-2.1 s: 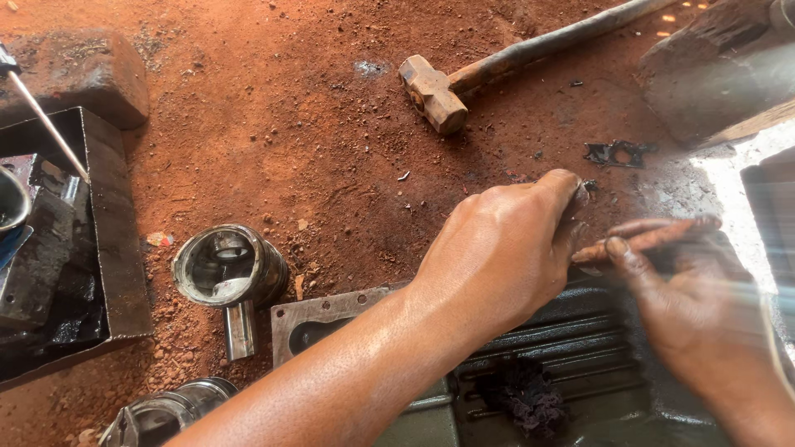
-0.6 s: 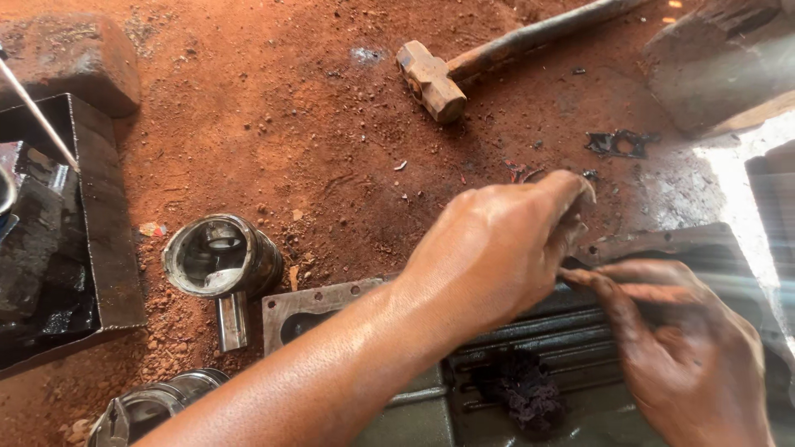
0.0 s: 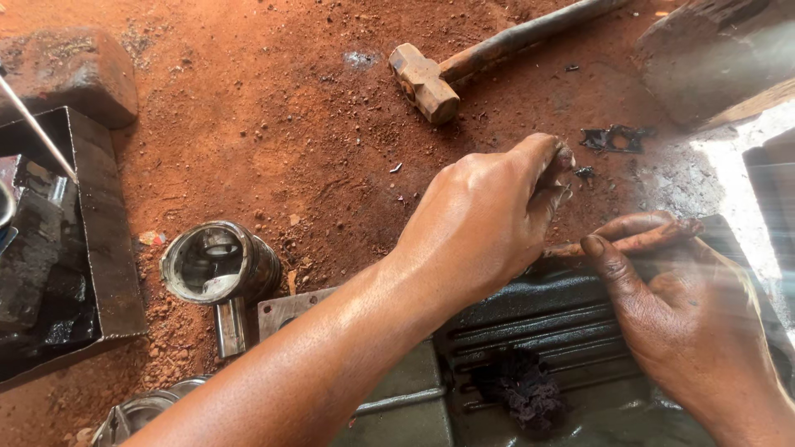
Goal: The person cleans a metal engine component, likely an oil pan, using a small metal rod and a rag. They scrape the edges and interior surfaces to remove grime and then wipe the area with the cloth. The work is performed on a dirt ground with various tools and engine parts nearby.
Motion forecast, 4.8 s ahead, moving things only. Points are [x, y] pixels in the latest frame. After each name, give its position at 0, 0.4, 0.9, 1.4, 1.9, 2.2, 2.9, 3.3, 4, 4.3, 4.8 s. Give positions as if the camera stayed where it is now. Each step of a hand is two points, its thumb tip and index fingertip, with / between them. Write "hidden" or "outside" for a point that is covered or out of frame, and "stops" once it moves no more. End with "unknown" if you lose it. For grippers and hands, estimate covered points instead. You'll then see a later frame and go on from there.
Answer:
red-handled pliers: [571, 251] [571, 251] [546, 281] [557, 279] [579, 270] [578, 276] [597, 270] [588, 272] [566, 259] [558, 260] [540, 262]
left hand: [564, 184]/[550, 171] [558, 186]/[549, 172] [528, 240]/[528, 219] [554, 225]/[547, 208] [566, 218]/[552, 206] [570, 233]/[563, 217] [590, 241]/[591, 218] [584, 229]/[580, 211] [569, 184]/[561, 174] [561, 189]/[557, 172] [548, 190]/[529, 160]
right hand: [599, 255]/[609, 253] [596, 257]/[599, 256] [555, 317]/[563, 301] [582, 299]/[589, 285] [616, 287]/[632, 277] [613, 288]/[617, 286] [620, 273]/[614, 271] [610, 277]/[603, 278] [597, 268]/[608, 270] [586, 271]/[600, 267] [579, 284]/[581, 272]

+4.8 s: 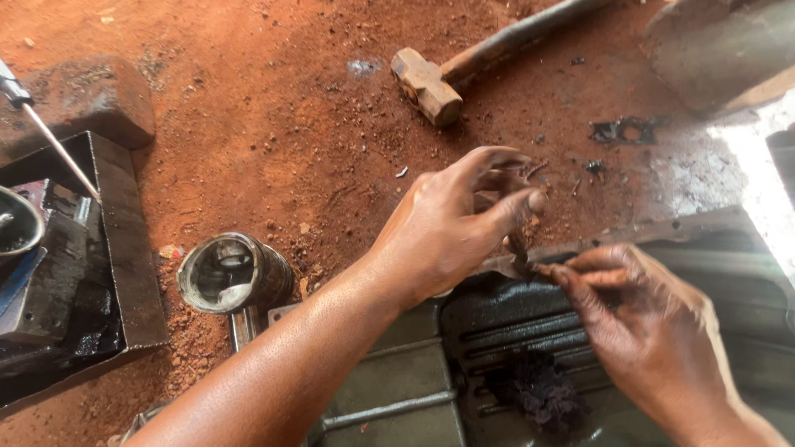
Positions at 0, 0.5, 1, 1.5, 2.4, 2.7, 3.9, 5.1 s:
red-handled pliers: [532, 263] [556, 258] [534, 263] [539, 254] [547, 251] [544, 254] [589, 255] [595, 248]
left hand: [529, 192]/[514, 163] [502, 227]/[492, 237] [508, 233]/[526, 253] [503, 234]/[515, 259] [501, 245]/[504, 261] [506, 255]/[504, 264] [504, 266]/[505, 259] [499, 273]/[487, 268]
right hand: [575, 282]/[577, 271] [609, 278]/[611, 281] [574, 282]/[577, 282] [591, 264]/[593, 272] [599, 250]/[604, 257] [591, 254]/[600, 258] [655, 250]/[631, 261] [676, 234]/[657, 250]

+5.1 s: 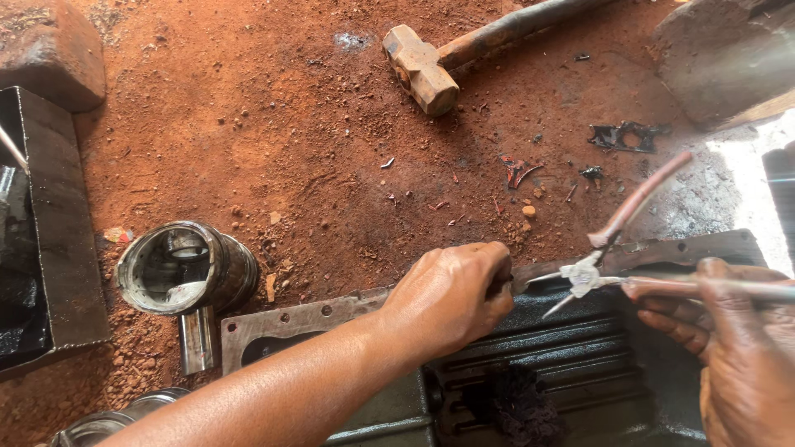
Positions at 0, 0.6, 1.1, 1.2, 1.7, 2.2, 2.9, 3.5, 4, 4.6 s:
red-handled pliers: [614, 269] [551, 263] [580, 254] [581, 255] [594, 249] [558, 261] [519, 256] [523, 271] [551, 257] [556, 263]
left hand: [508, 291]/[493, 282] [509, 289]/[514, 270] [506, 287]/[510, 278] [510, 289]/[508, 279] [506, 239]/[488, 234] [473, 223]/[459, 211] [491, 272]/[483, 255] [488, 278]/[491, 241] [439, 296]/[429, 303] [436, 294]/[425, 277]
right hand: [711, 265]/[684, 279] [623, 271]/[614, 288] [665, 239]/[672, 236] [668, 238]/[677, 236] [695, 226]/[693, 234] [644, 257]/[648, 256] [520, 291]/[522, 294] [557, 296]/[555, 291] [619, 255]/[623, 258] [642, 267]/[643, 271]

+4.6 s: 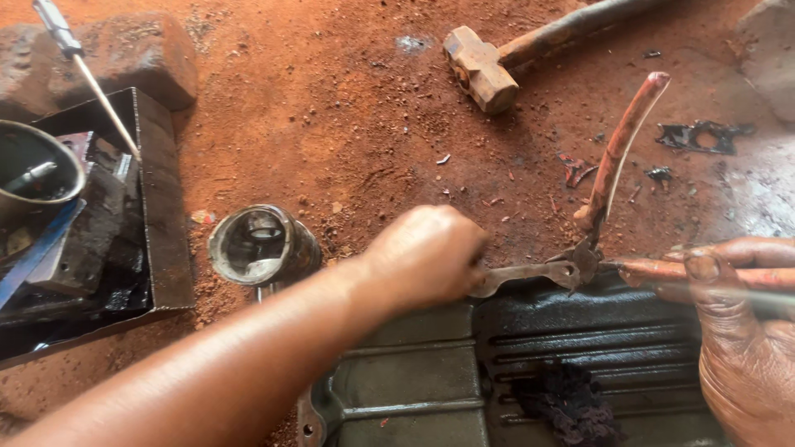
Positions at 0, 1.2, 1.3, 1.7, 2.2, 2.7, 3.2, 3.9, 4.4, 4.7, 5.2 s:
red-handled pliers: [604, 251] [647, 257] [672, 253] [607, 400] [518, 424] [421, 351] [290, 300] [317, 266] [284, 252] [303, 260] [295, 282]
left hand: [482, 278]/[473, 263] [309, 212]/[299, 218] [276, 230]/[266, 231] [193, 291]/[193, 241] [284, 340]/[279, 291] outside/[342, 345] [287, 329]/[270, 307] [298, 309]/[290, 298] [254, 245]/[250, 247] [289, 232]/[292, 230] [312, 240]/[335, 220]
right hand: [693, 254]/[695, 261] [731, 270]/[716, 275] [754, 278]/[737, 282] [658, 404]/[664, 384] [577, 437]/[543, 389] [477, 343]/[504, 299] [294, 305]/[325, 297] [320, 273]/[331, 258] [302, 283]/[318, 277] [302, 278]/[314, 272] [259, 276]/[264, 248]

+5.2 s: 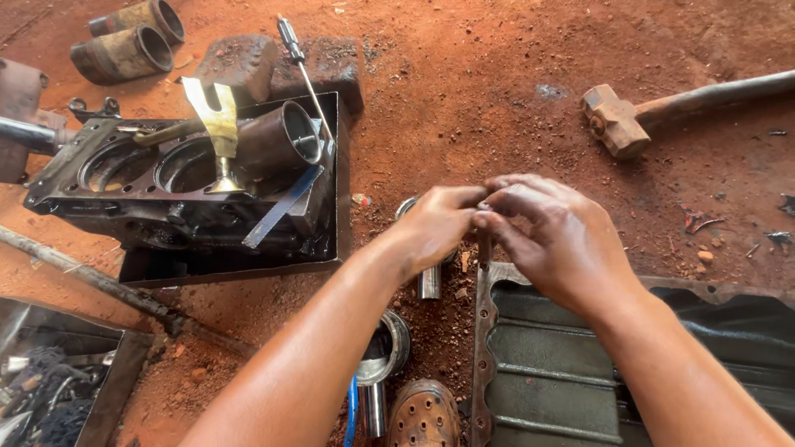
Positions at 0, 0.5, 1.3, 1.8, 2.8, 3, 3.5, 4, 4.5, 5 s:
red-handled pliers: [483, 238] [493, 239] [509, 239] [508, 239] [559, 200] [555, 204] [552, 218] [549, 253] [548, 240] [543, 248]
left hand: [490, 212]/[502, 202] [514, 232]/[514, 187] [518, 264]/[524, 247] [513, 284]/[508, 240] [481, 274]/[475, 264] [486, 272]/[470, 266] [426, 268]/[429, 232] [577, 214]/[556, 188] [599, 196]/[597, 192] [584, 199]/[585, 192]
right hand: [484, 222]/[488, 204] [472, 215]/[506, 185] [502, 245]/[532, 223] [494, 235]/[512, 229] [574, 143]/[576, 173] [566, 151]/[569, 178] [563, 168]/[568, 201] [541, 249]/[544, 242] [549, 261]/[535, 243] [543, 266]/[537, 253]

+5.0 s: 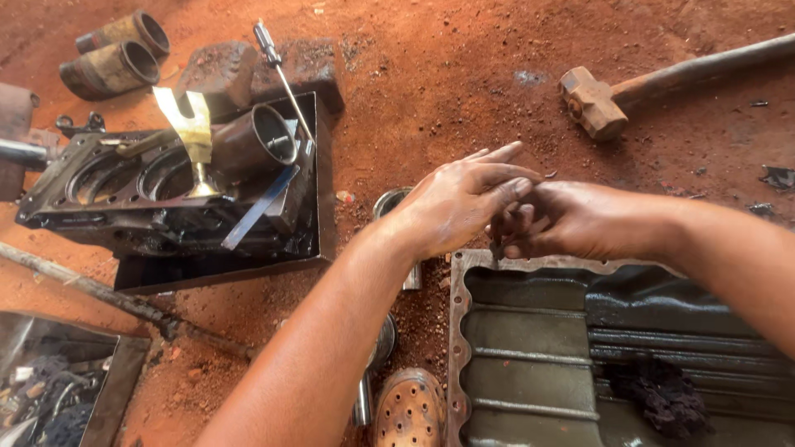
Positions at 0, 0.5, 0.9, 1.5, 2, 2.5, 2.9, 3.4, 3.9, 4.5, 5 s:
red-handled pliers: [499, 233] [501, 240] [500, 243] [530, 202] [521, 230] [475, 200] [484, 235] [687, 147] [785, 364] outside outside
left hand: [529, 184]/[535, 177] [540, 210]/[549, 185] [527, 192]/[551, 167] [534, 211]/[526, 180] [519, 214]/[530, 225] [474, 170]/[487, 165] [480, 178]/[495, 172] outside [509, 297]/[511, 217] [385, 304]/[383, 260] [389, 304]/[383, 265]
right hand: [501, 251]/[497, 239] [508, 256]/[512, 248] [499, 219]/[521, 217] [523, 224]/[534, 185] [527, 251]/[528, 161] [550, 213]/[551, 168] [526, 238]/[520, 189] [566, 203]/[578, 191] outside outside outside

